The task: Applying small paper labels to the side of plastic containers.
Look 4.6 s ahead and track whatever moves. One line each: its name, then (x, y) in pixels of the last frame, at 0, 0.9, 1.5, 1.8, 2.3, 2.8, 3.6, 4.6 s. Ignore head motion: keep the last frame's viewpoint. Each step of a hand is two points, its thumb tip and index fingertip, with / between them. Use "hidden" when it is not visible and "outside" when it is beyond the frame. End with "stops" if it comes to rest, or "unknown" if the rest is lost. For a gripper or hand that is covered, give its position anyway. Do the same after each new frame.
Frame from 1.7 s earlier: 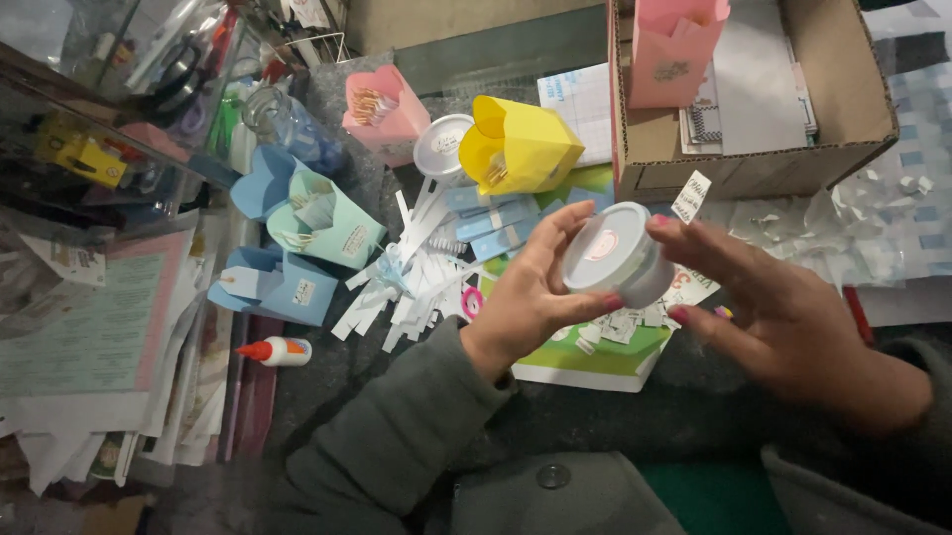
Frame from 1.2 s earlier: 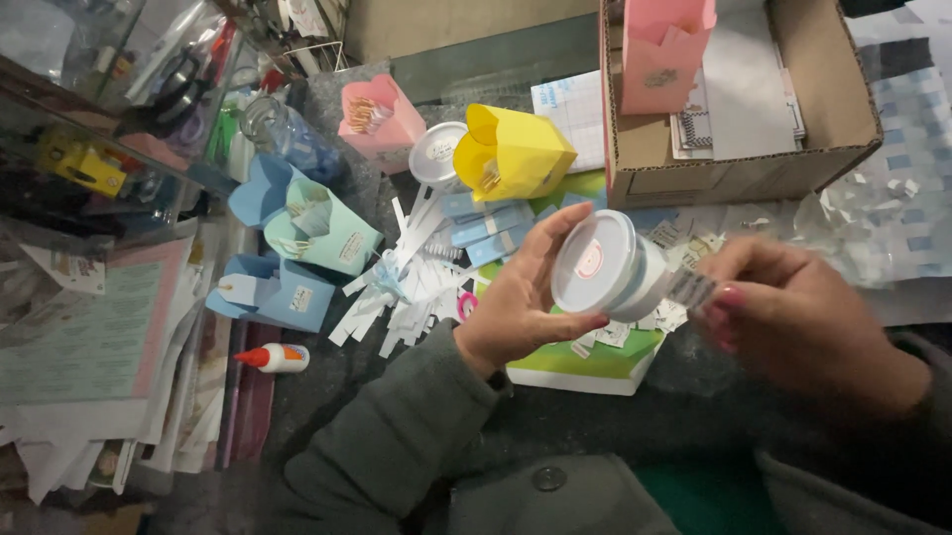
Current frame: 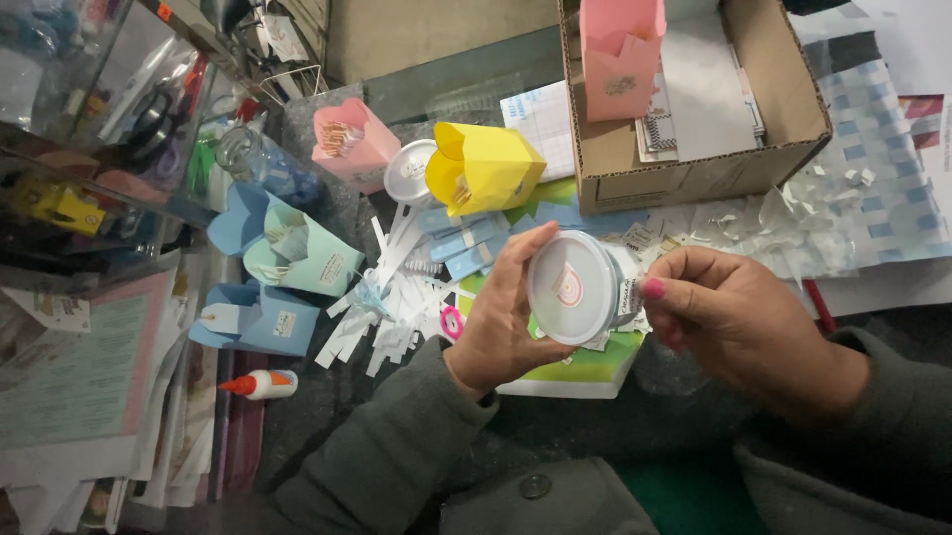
small white label with black text: (629, 297) (637, 317) (627, 291) (633, 291) hidden hidden (626, 306) (620, 305)
left hand: (578, 348)/(550, 226) (585, 366)/(572, 237) (587, 346)/(563, 230) (594, 352)/(560, 231) (601, 352)/(560, 235) (587, 348)/(576, 240) stops
right hand: (658, 284)/(652, 296) (638, 298)/(643, 296) (659, 301)/(655, 264) (636, 322)/(624, 270) (634, 329)/(616, 268) (626, 355)/(603, 275) (630, 368)/(608, 260) (625, 373)/(601, 270)

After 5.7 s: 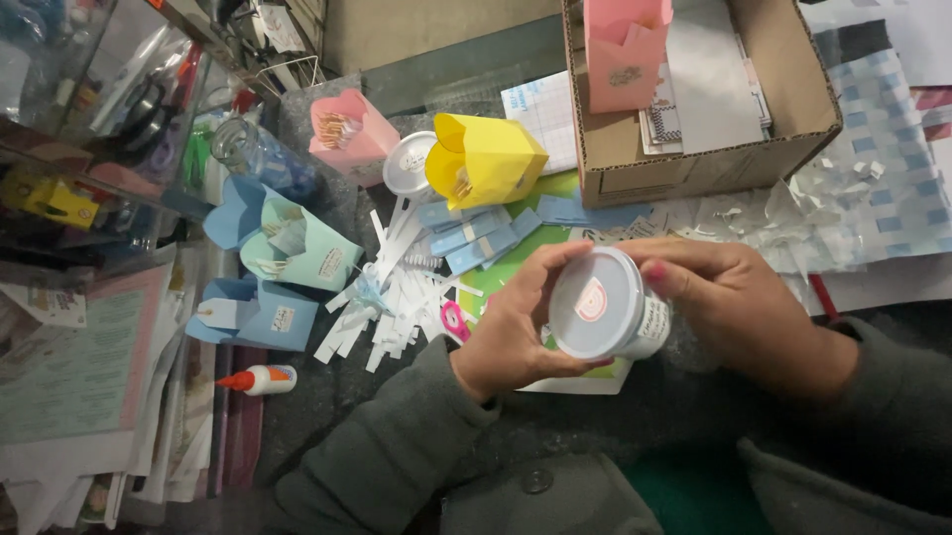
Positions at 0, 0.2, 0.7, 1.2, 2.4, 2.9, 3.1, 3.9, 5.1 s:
clear plastic container with rainbow-sticker lid: (608, 305) (605, 298) (606, 274) (602, 274) (583, 277) (569, 269) (572, 270) (582, 275) (629, 261)
small white label with black text: (653, 321) (653, 310) hidden hidden hidden hidden hidden hidden (628, 289)
left hand: (602, 371)/(589, 244) (602, 361)/(583, 239) (604, 343)/(552, 217) (584, 315)/(560, 228) (586, 318)/(581, 246) (571, 300)/(591, 252) (578, 307)/(593, 254) (598, 332)/(571, 238) (566, 312)/(554, 302)
right hand: (650, 273)/(613, 258) (654, 259)/(612, 250) (634, 325)/(620, 212) (627, 329)/(618, 218) (606, 329)/(599, 251) (602, 340)/(613, 243) (599, 351)/(615, 237) (616, 346)/(644, 210) (656, 301)/(658, 204)

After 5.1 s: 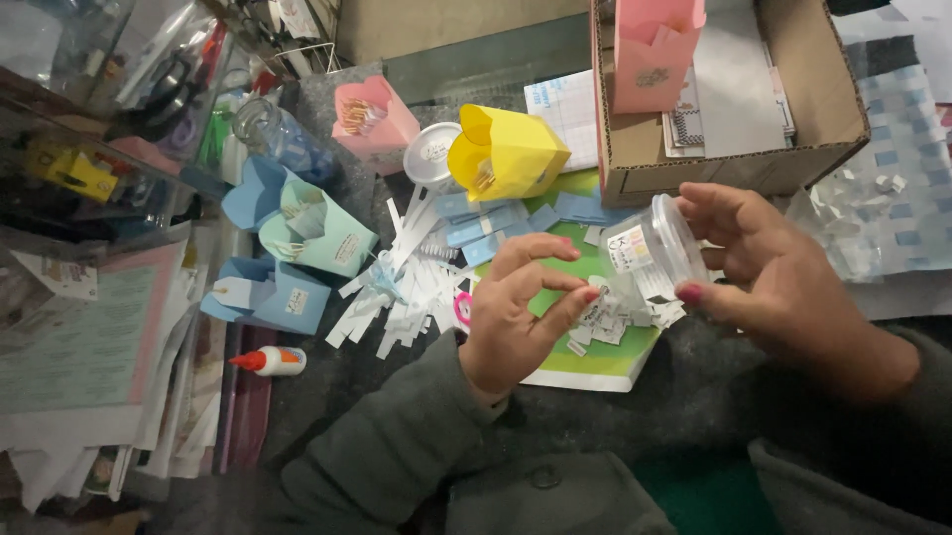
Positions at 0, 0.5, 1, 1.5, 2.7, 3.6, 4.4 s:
clear plastic container with rainbow-sticker lid: (654, 253) (628, 275) (625, 279) (702, 206) (675, 219) (669, 225) (679, 258)
small white label with black text: (652, 281) (664, 267) (679, 253) (695, 236) (670, 250) (667, 257) hidden
left hand: (590, 301)/(578, 290) (604, 314)/(586, 268) (604, 316)/(591, 278) (555, 261)/(557, 250) (582, 326)/(578, 297) (561, 287)/(564, 263) (558, 275)/(554, 265)
right hand: (681, 294)/(687, 196) (652, 333)/(648, 224) (643, 341)/(645, 223) (718, 262)/(759, 146) (690, 276)/(719, 174) (685, 288)/(700, 180) (690, 319)/(672, 225)

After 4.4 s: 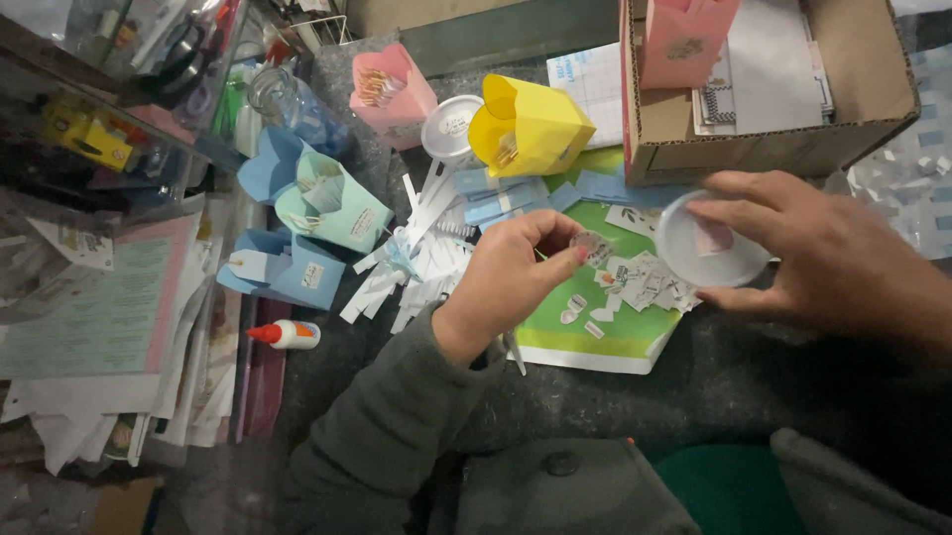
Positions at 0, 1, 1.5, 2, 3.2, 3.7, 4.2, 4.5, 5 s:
clear plastic container with rainbow-sticker lid: (711, 241) (749, 221) stops
small paper label with colorful logo: (592, 248) (644, 270) (640, 281) stops
left hand: (585, 254)/(580, 244) (628, 289)/(625, 252) (648, 310)/(639, 296) (640, 303)/(641, 303) (641, 301)/(645, 300) (638, 296)/(643, 297) (637, 299)/(643, 303) stops
right hand: (719, 304)/(704, 206) (680, 301)/(671, 270) (669, 314)/(654, 287) (670, 316)/(653, 291) (668, 309)/(644, 289) (665, 303)/(637, 285) (666, 305)/(639, 291) (670, 307)/(646, 286) (668, 312)/(641, 288)

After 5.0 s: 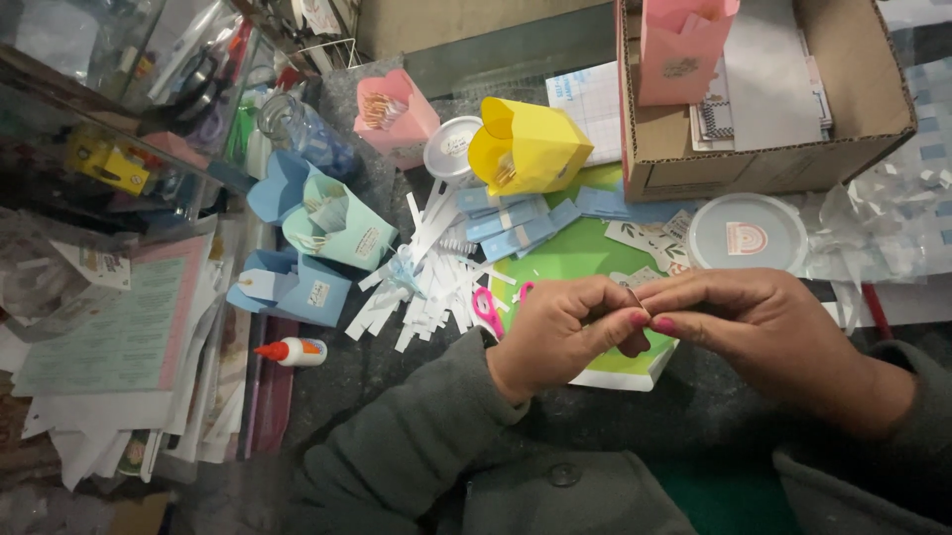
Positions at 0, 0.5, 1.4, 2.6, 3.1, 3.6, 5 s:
left hand: (635, 318)/(639, 321) (636, 319)/(637, 320) (643, 327)/(643, 328) (642, 328)/(647, 325) (649, 331)/(653, 328) (640, 329)/(647, 330) (618, 295)/(620, 311)
right hand: (667, 330)/(640, 306) (669, 326)/(640, 305) (668, 317)/(642, 309) (677, 321)/(659, 319) (670, 323)/(668, 329) (662, 333)/(668, 326) (688, 351)/(668, 310)

